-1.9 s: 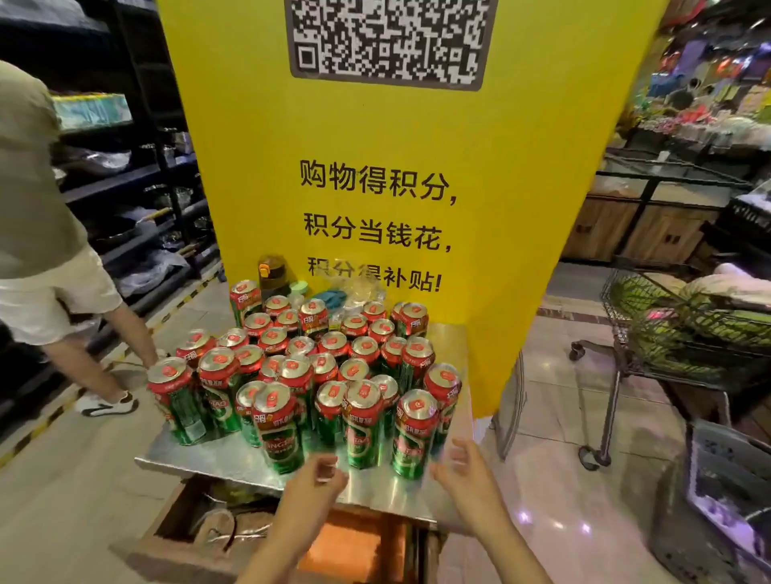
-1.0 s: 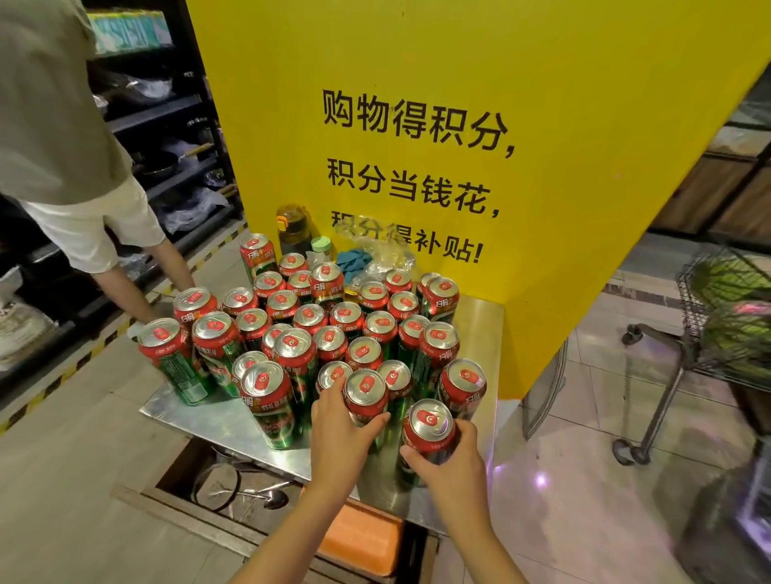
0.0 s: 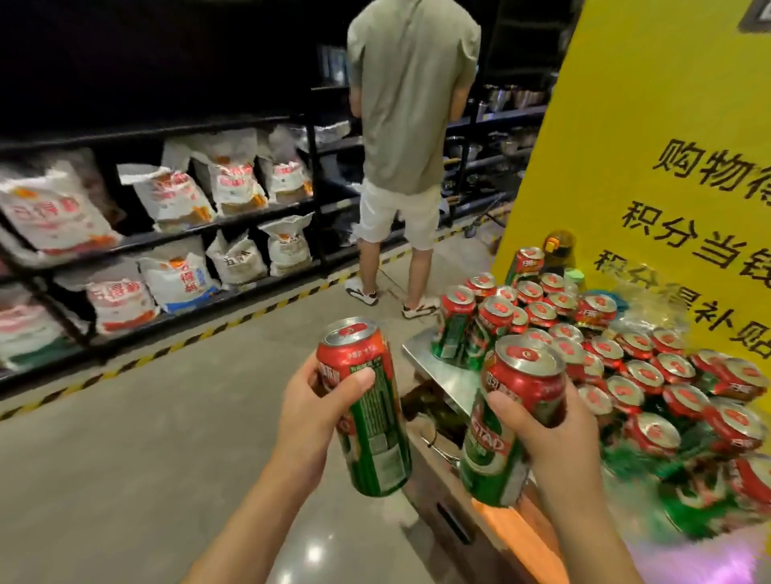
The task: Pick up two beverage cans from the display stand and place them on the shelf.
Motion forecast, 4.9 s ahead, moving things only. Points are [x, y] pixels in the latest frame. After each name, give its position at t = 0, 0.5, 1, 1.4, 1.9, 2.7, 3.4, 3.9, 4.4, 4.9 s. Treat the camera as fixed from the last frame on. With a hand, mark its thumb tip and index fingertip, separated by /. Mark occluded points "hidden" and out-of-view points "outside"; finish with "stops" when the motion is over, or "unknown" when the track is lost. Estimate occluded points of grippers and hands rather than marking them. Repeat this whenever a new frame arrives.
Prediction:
green and red Tsingtao beer can: [365, 407] outside outside outside outside outside outside outside outside outside
green and red Tsingtao beer can: [512, 419] [60, 331] outside outside outside outside outside outside outside outside
left hand: [375, 384]/[362, 347] outside outside outside outside outside outside outside outside outside
right hand: [479, 406]/[507, 366] [0, 317]/[61, 286] outside outside outside outside outside outside outside/[1, 121] outside

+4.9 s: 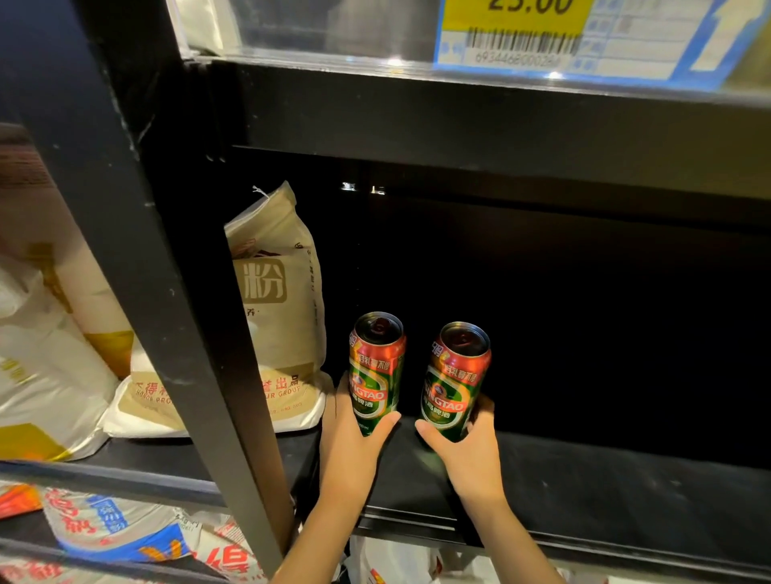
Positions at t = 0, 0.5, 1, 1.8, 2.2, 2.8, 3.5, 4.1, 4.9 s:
green and red Tsingtao beer can: [454, 379] [450, 378] [448, 376] [443, 374] [440, 373] [436, 370] [429, 373] [429, 373] hidden
left hand: [396, 410]/[362, 380] [393, 412]/[363, 389] [392, 416]/[361, 382] [394, 415]/[361, 393] [389, 418]/[358, 390] [387, 413]/[361, 393] [378, 424]/[347, 388] outside unknown
right hand: [415, 427]/[456, 395] [417, 423]/[449, 390] [416, 426]/[446, 391] [414, 424]/[447, 391] [416, 426]/[446, 392] [416, 420]/[438, 395] [413, 420]/[439, 389] outside unknown

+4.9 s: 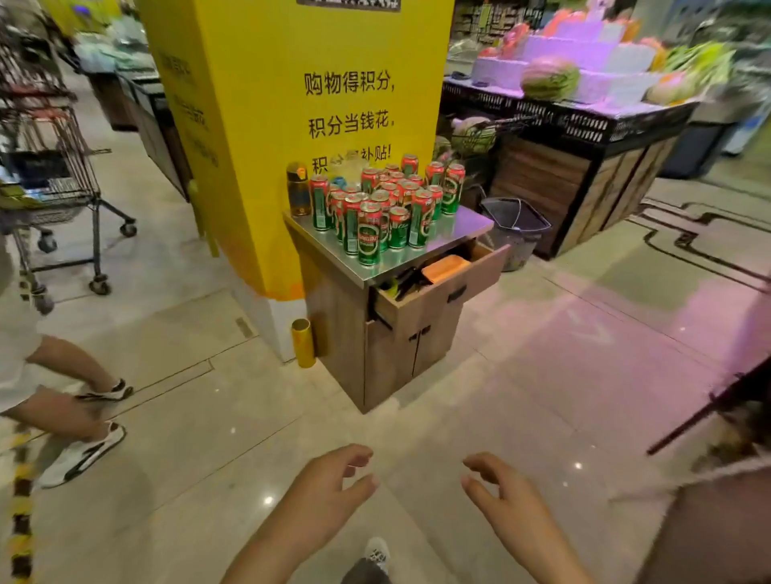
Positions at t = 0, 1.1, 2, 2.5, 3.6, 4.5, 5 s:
green and red Tsingtao beer can: [369, 232] [369, 232] [368, 231] [371, 231] [454, 230] [479, 484] outside
green and red Tsingtao beer can: [420, 218] [420, 218] [422, 215] [421, 216] [438, 203] [377, 344] [91, 519]
left hand: [379, 470]/[378, 446] [433, 233]/[428, 230] [390, 222]/[363, 218] [392, 221]/[369, 215] [468, 196]/[440, 211] [481, 420]/[465, 492] outside
right hand: [459, 479]/[457, 464] [475, 233]/[469, 232] [424, 221]/[422, 208] [422, 218]/[419, 210] [456, 192]/[428, 198] [413, 325]/[355, 350] [126, 496]/[14, 559]

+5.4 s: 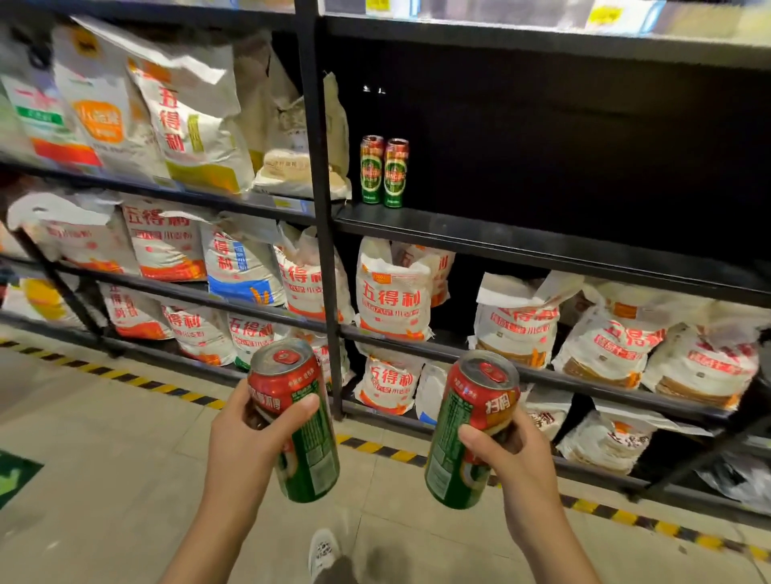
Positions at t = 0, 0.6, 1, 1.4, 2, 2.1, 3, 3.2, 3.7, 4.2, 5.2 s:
green and red Tsingtao beer can: [295, 420] [304, 243] [333, 209] [360, 184] [359, 175] [360, 175] [363, 186] [363, 187] [364, 187] [365, 183] [367, 181]
green and red Tsingtao beer can: [471, 429] [391, 255] [392, 221] [402, 191] [396, 186] [396, 184] [399, 196] [399, 195] stops
left hand: [323, 404]/[294, 366] [319, 236]/[307, 217] [349, 206]/[337, 190] [374, 181]/[362, 164] [372, 169]/[360, 156] [373, 169]/[362, 156] [368, 203]/[358, 185] [369, 202]/[354, 186] [368, 204]/[356, 190] [366, 204]/[355, 182] [369, 197]/[355, 185]
right hand: [452, 438]/[468, 395] [373, 244]/[394, 240] [377, 217]/[390, 204] [387, 187]/[401, 176] [383, 182]/[395, 169] [382, 181]/[396, 167] [381, 207]/[395, 196] [380, 207]/[394, 196] [377, 209]/[394, 195] [379, 210]/[394, 198] [379, 202]/[395, 192]

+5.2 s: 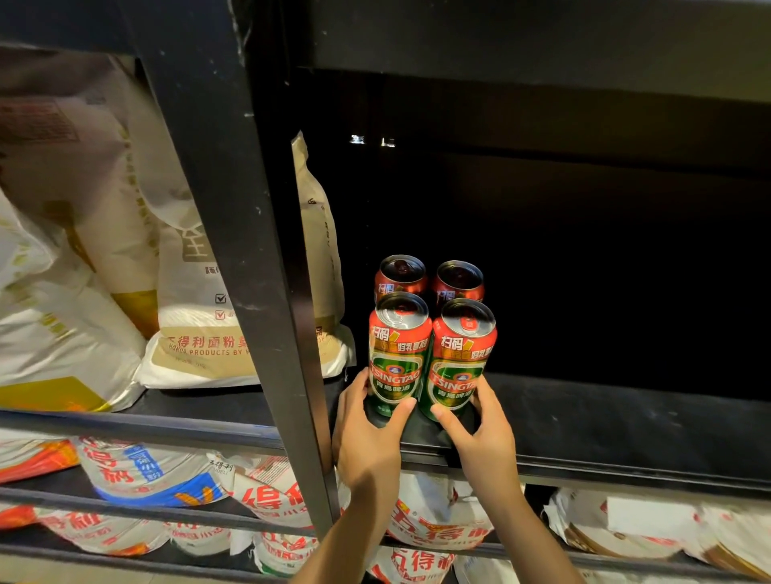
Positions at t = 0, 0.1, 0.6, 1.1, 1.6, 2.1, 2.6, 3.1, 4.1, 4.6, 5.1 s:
left hand: [408, 398]/[371, 365] [409, 396]/[371, 364] [407, 467]/[382, 411] outside unknown
right hand: [433, 407]/[456, 370] [433, 406]/[457, 371] [473, 449]/[502, 410] outside unknown

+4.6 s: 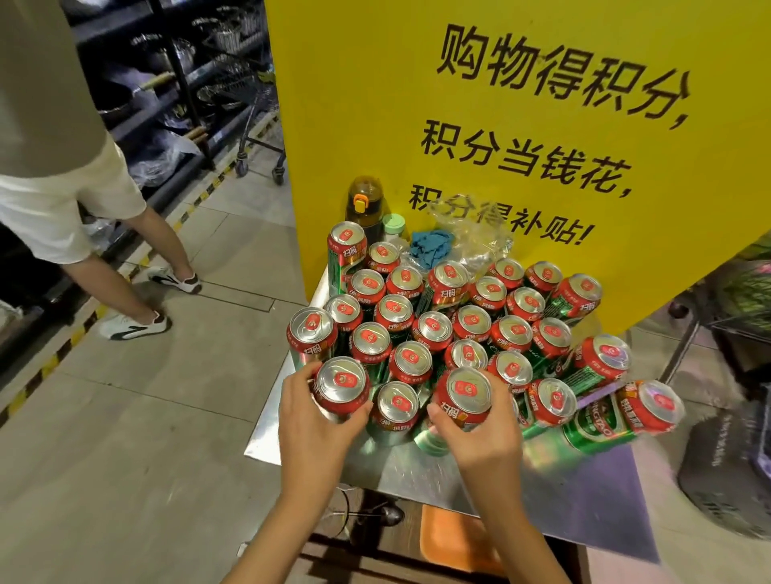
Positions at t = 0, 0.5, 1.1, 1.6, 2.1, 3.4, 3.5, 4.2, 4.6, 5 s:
green and red Tsingtao beer can: [341, 394] [350, 472] outside hidden hidden hidden hidden hidden hidden hidden
green and red Tsingtao beer can: [455, 408] [500, 477] outside hidden hidden hidden hidden hidden hidden hidden
left hand: [372, 404]/[328, 361] [381, 495]/[322, 405] unknown
right hand: [426, 407]/[465, 374] [495, 494]/[507, 397] outside unknown

